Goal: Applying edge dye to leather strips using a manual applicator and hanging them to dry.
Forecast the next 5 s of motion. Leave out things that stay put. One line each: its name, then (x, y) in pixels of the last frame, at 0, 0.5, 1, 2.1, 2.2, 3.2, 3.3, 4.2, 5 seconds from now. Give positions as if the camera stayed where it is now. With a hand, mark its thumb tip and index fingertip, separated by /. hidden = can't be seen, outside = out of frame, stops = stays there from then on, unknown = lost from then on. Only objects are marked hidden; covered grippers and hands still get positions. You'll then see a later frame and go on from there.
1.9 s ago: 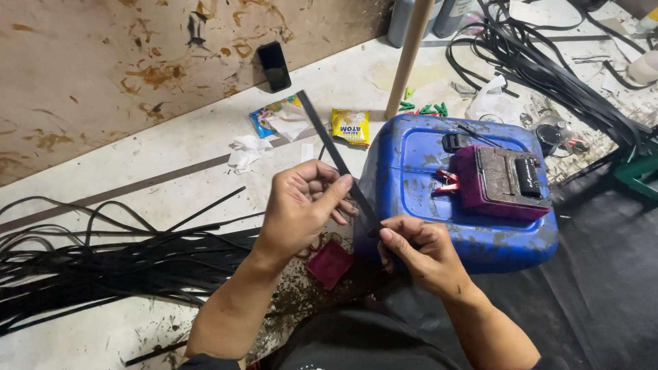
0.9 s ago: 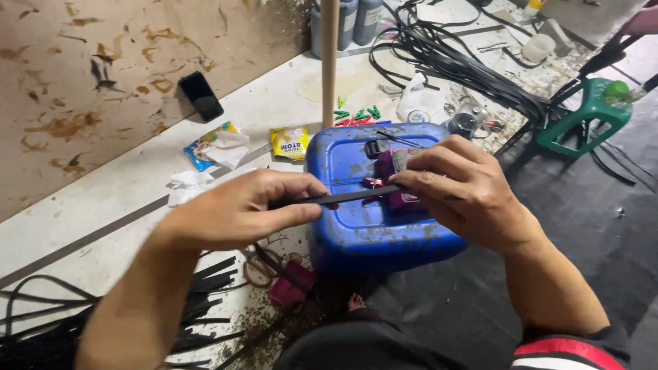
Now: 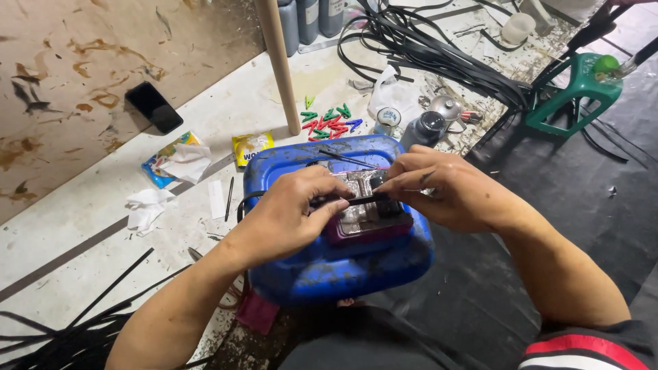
black leather strip: (358, 200) (361, 198) (366, 198) (385, 195) (389, 194) (396, 194) stops
left hand: (345, 204)/(348, 200) (344, 204)/(349, 198) (347, 203)/(351, 199) (368, 197)/(373, 200) stops
right hand: (393, 194)/(374, 193) (387, 189)/(387, 194) (390, 194)/(387, 198) (407, 189)/(401, 195) (417, 189)/(410, 195) (431, 187)/(422, 192) (424, 188)/(418, 192) (430, 186)/(423, 188) (427, 187)/(424, 191)

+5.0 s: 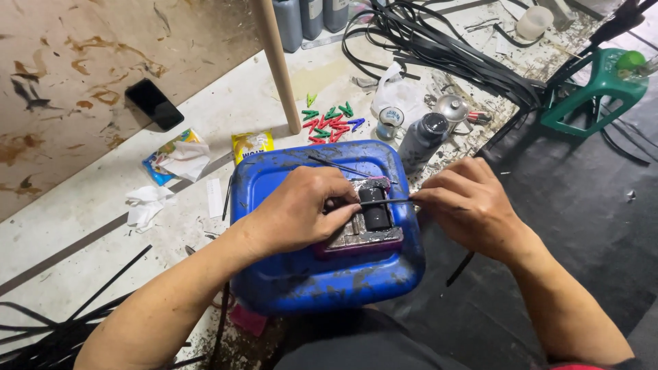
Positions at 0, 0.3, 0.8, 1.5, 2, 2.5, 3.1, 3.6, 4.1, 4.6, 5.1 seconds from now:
black leather strip: (382, 201) (369, 203) (373, 203) (380, 202) (376, 203) (372, 204) (375, 205) (376, 205) (386, 203) (386, 200) (382, 203)
right hand: (415, 198)/(412, 201) (387, 199)/(385, 202) (389, 197)/(392, 201) (411, 195)/(411, 199) (402, 198)/(400, 200) (391, 198)/(393, 202) (397, 200)/(400, 207) (397, 198)/(401, 203) (419, 195)/(420, 198) (417, 198)/(418, 199) (406, 195)/(405, 196)

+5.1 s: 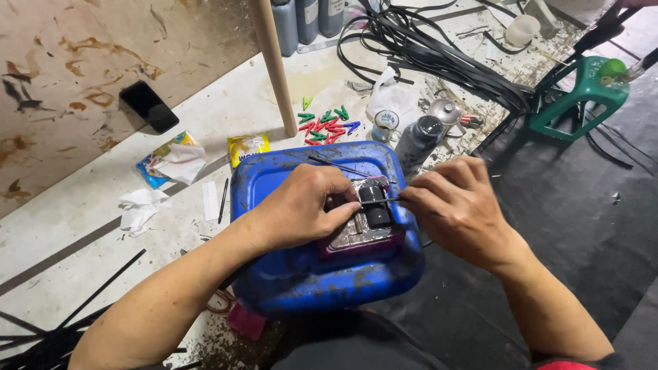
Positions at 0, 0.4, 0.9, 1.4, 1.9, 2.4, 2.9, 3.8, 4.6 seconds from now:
black leather strip: (380, 201) (383, 198) (377, 204) (375, 205) (400, 202) (423, 198) (452, 200) (431, 341) outside
left hand: (356, 206)/(357, 205) (355, 206)/(356, 204) (358, 206)/(358, 206) (358, 210)/(357, 209) (367, 205)/(365, 208) (396, 204)/(385, 200) (417, 200)/(402, 197) (396, 340)/(371, 349) outside
right hand: (405, 193)/(403, 195) (413, 193)/(410, 196) (397, 196)/(398, 198) (390, 194)/(390, 201) (421, 193)/(421, 197) (441, 191)/(447, 194) (475, 192)/(472, 199) (446, 341)/(459, 343) outside

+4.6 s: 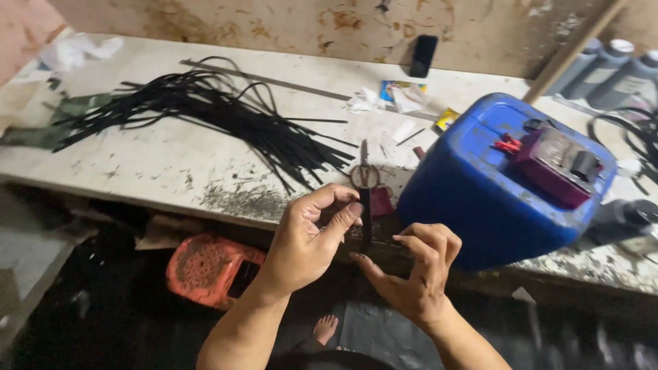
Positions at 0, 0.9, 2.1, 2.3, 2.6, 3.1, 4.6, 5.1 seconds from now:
black leather strip: (366, 228) (284, 283) (212, 290) (199, 289) (184, 289) (139, 314) outside outside
left hand: (359, 206)/(363, 203) (215, 256)/(215, 250) (138, 292)/(149, 286) (90, 297)/(101, 292) (38, 296)/(52, 292) outside outside outside
right hand: (354, 253)/(402, 241) (316, 281)/(321, 275) (248, 290)/(252, 276) (258, 288)/(262, 276) (259, 295)/(262, 285) (250, 297)/(255, 296) outside unknown

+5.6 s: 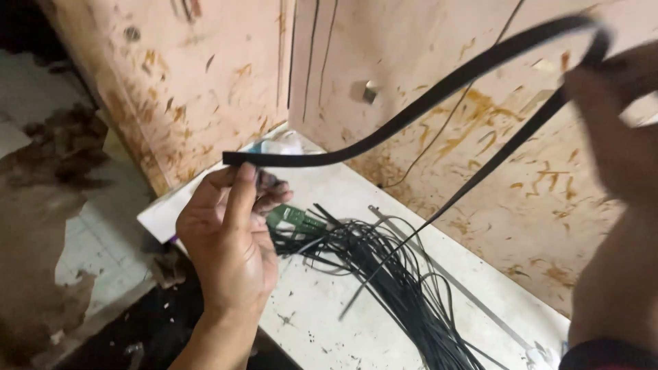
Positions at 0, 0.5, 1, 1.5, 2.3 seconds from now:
black leather strip: (504, 51) outside outside outside outside
left hand: (251, 169)/(251, 182) outside outside outside outside
right hand: (578, 57)/(595, 58) outside outside outside (443, 35)/(448, 40)

